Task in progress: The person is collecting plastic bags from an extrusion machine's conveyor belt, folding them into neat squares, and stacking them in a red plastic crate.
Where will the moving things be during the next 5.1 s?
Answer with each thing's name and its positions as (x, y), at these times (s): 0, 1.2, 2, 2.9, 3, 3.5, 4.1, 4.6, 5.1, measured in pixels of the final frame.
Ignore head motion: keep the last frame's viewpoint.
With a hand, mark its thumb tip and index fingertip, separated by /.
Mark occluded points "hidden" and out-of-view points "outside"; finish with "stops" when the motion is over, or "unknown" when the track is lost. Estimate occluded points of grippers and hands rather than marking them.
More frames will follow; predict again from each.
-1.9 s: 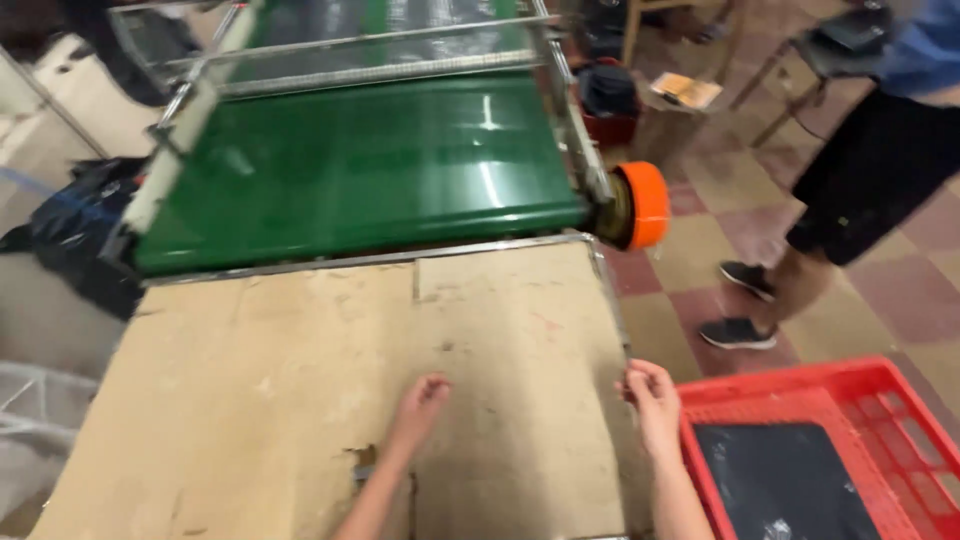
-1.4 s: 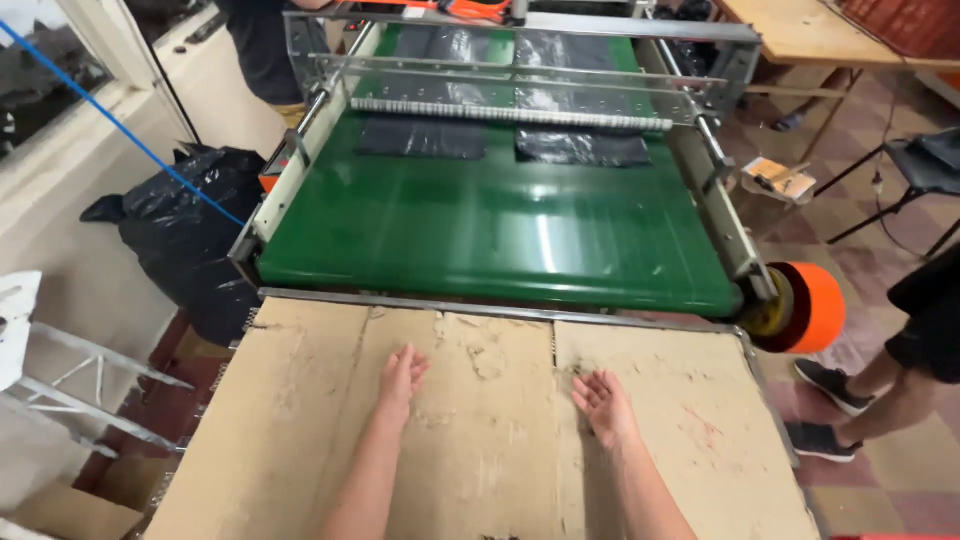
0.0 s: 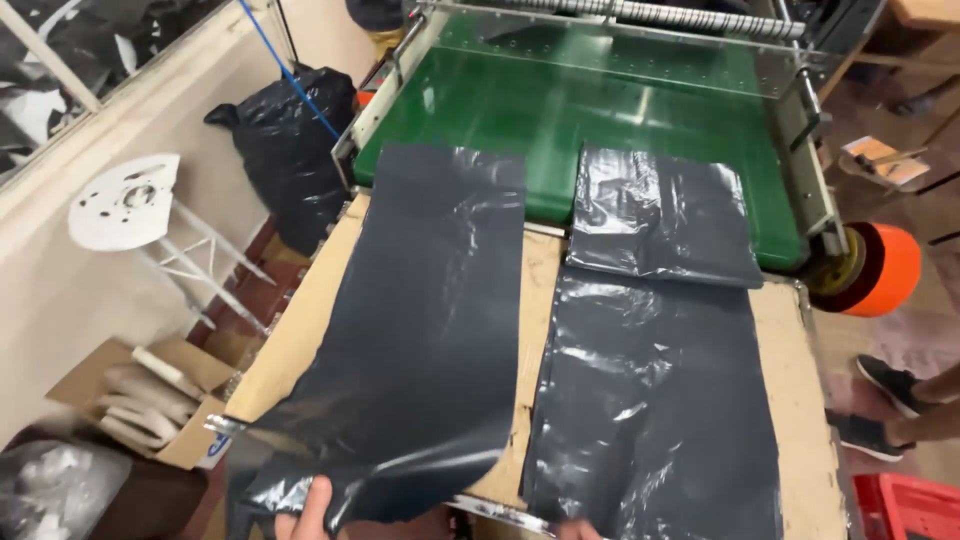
black plastic bag: (413, 337) (432, 291) (430, 322) (417, 366) (414, 368) (411, 366) (392, 384) (429, 388) (360, 369)
left hand: (328, 493)/(331, 469) (309, 343)/(301, 358) (443, 319)/(440, 288) (326, 276)/(349, 293) (332, 286)/(340, 295) (390, 345)/(387, 307) (349, 443)/(340, 445) (360, 347)/(351, 359) (487, 454)/(500, 408)

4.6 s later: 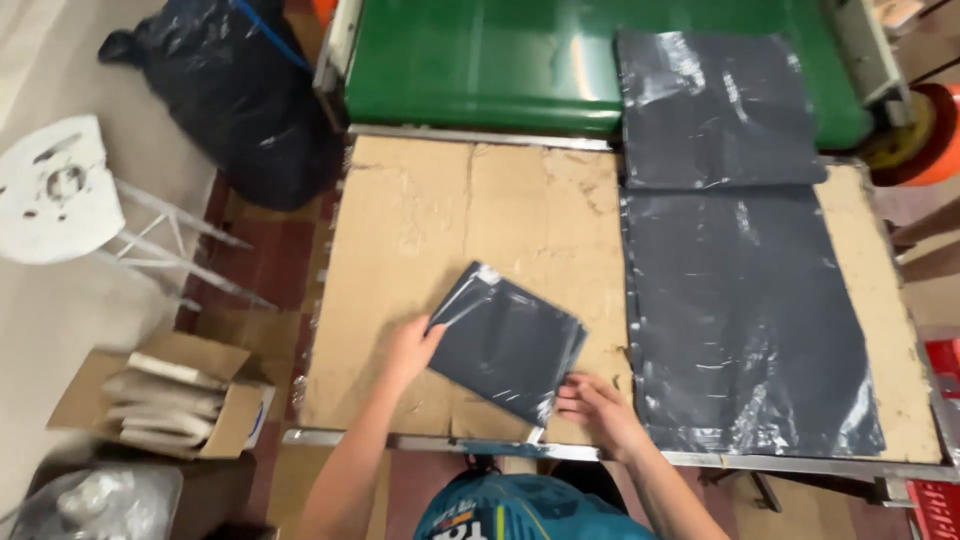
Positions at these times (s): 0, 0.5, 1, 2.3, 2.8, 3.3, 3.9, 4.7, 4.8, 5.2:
black plastic bag: (504, 343) (430, 343) stops
black plastic bag: (738, 247) (725, 264) (772, 265) (792, 342) (736, 264) (717, 265) (727, 266) (750, 315) (757, 313) (744, 310)
left hand: (440, 326)/(431, 339) (621, 413)/(623, 364) (716, 453)/(685, 384) unknown
right hand: (586, 384)/(580, 380) (816, 376)/(869, 373) (876, 327)/(870, 316) outside (846, 201)/(850, 196) (821, 189)/(823, 199) (793, 165)/(808, 156) (887, 344)/(860, 331) (837, 294)/(824, 278) (783, 284)/(806, 252)

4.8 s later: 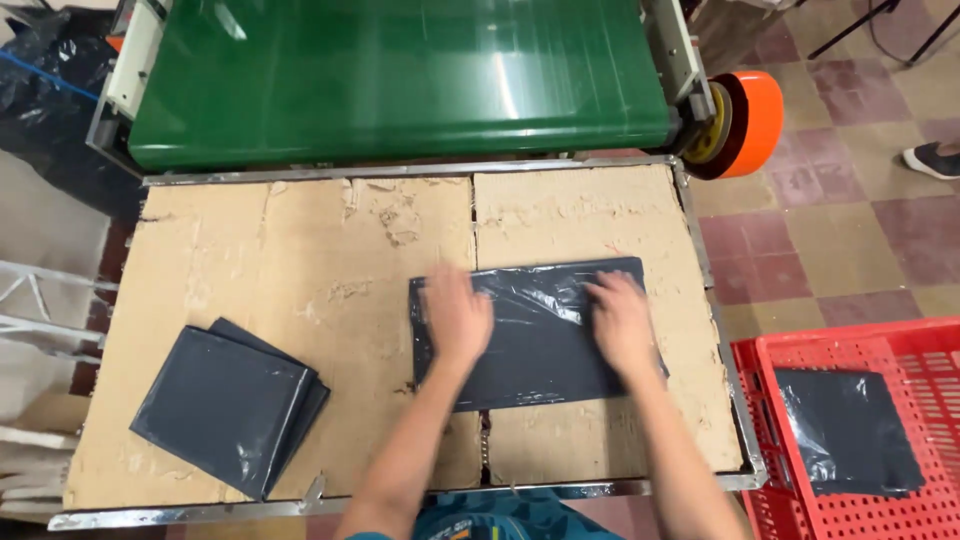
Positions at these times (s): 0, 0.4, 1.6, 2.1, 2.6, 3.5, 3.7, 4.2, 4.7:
black plastic bag: (228, 408) (228, 408) (228, 408) (228, 408) (263, 390) hidden hidden hidden hidden
black plastic bag: (533, 334) (528, 331) (546, 373) (555, 432) (387, 418) (181, 403) (208, 405) (253, 442) (679, 478)
left hand: (483, 301)/(464, 276) (493, 344)/(465, 300) (483, 354)/(462, 354) (481, 442)/(465, 440) (134, 402)/(137, 397) (178, 394)/(138, 364) (193, 386)/(155, 359) (245, 396)/(241, 381) (453, 486)/(450, 452)
right hand: (595, 310)/(583, 294) (565, 300)/(581, 264) (588, 400)/(591, 402) (591, 396)/(580, 381) (446, 400)/(440, 404) (168, 511)/(155, 468) (201, 517)/(170, 477) (266, 466)/(311, 385) (717, 525)/(732, 504)

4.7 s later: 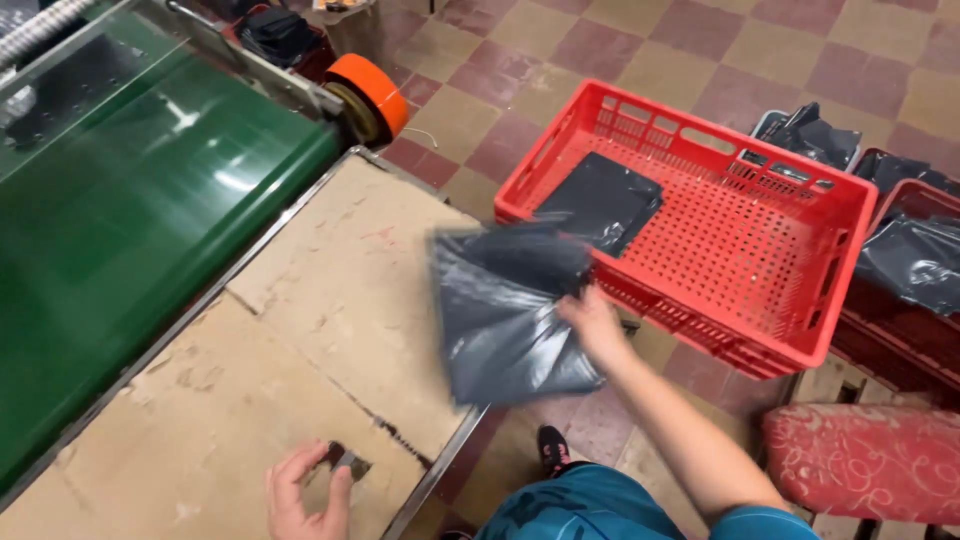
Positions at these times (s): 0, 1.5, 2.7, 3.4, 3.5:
black plastic bag: (513, 312) (665, 244) hidden hidden hidden
left hand: (342, 468)/(320, 452) (364, 464)/(361, 458) outside outside (146, 523)/(155, 526)
right hand: (559, 313)/(557, 293) (657, 202)/(683, 179) (356, 410)/(357, 357) (289, 385)/(312, 360) (282, 366)/(298, 351)

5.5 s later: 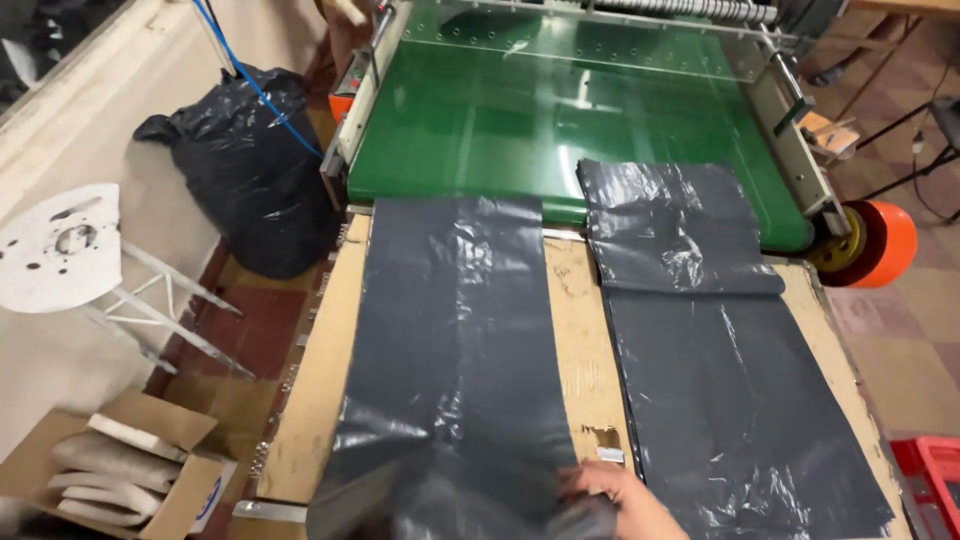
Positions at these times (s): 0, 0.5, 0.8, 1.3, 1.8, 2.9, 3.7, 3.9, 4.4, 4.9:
black plastic bag: (454, 368) (455, 316) (447, 315) (451, 347) (458, 352) (477, 380) (463, 395) (468, 393) (500, 398) (494, 401)
right hand: (571, 501)/(567, 490) (545, 329)/(555, 327) (553, 356)/(559, 356) (575, 419)/(583, 426) (543, 302)/(546, 273) (582, 405)/(575, 402) (513, 367)/(527, 327) (491, 455)/(485, 401) (544, 451)/(534, 453) (612, 443)/(594, 443)

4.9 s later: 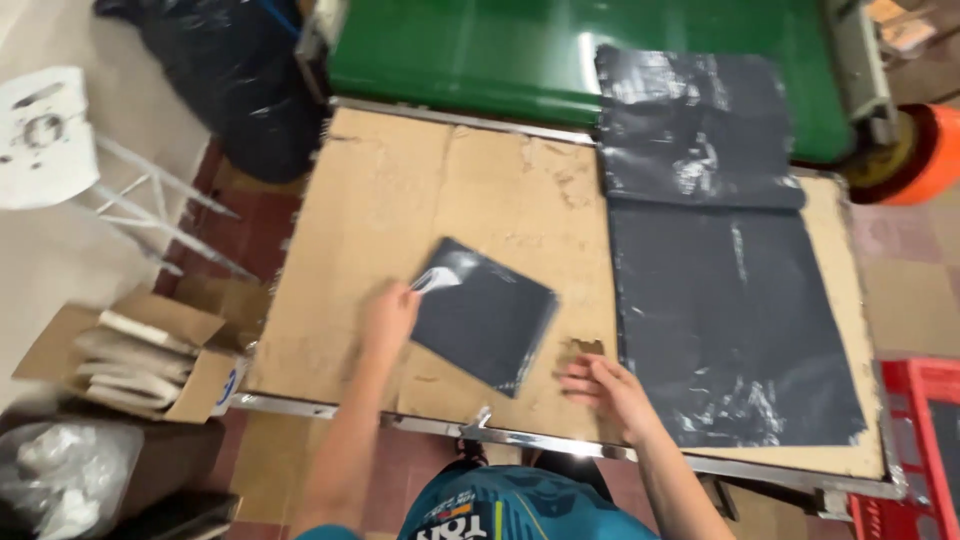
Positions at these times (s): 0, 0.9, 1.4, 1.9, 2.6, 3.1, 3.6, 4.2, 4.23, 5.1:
black plastic bag: (480, 315) (528, 321) stops
black plastic bag: (720, 252) (721, 272) (778, 321) (770, 349) (665, 300) (674, 301) (685, 352) (702, 355) (702, 355) (682, 357)
left hand: (420, 296)/(409, 297) (671, 451)/(672, 390) (649, 453)/(656, 434) (647, 302)/(633, 289) (601, 277)/(583, 270) (711, 287)/(692, 272) (567, 265)/(601, 280) (712, 361)/(709, 327) (715, 366)/(711, 332) (650, 351)/(615, 306)
right hand: (598, 360)/(580, 359) (846, 352)/(835, 348) outside outside (761, 218)/(774, 215) (754, 213)/(763, 205) (827, 368)/(826, 360) (752, 370)/(744, 341) (724, 373)/(720, 338) (760, 324)/(792, 291)

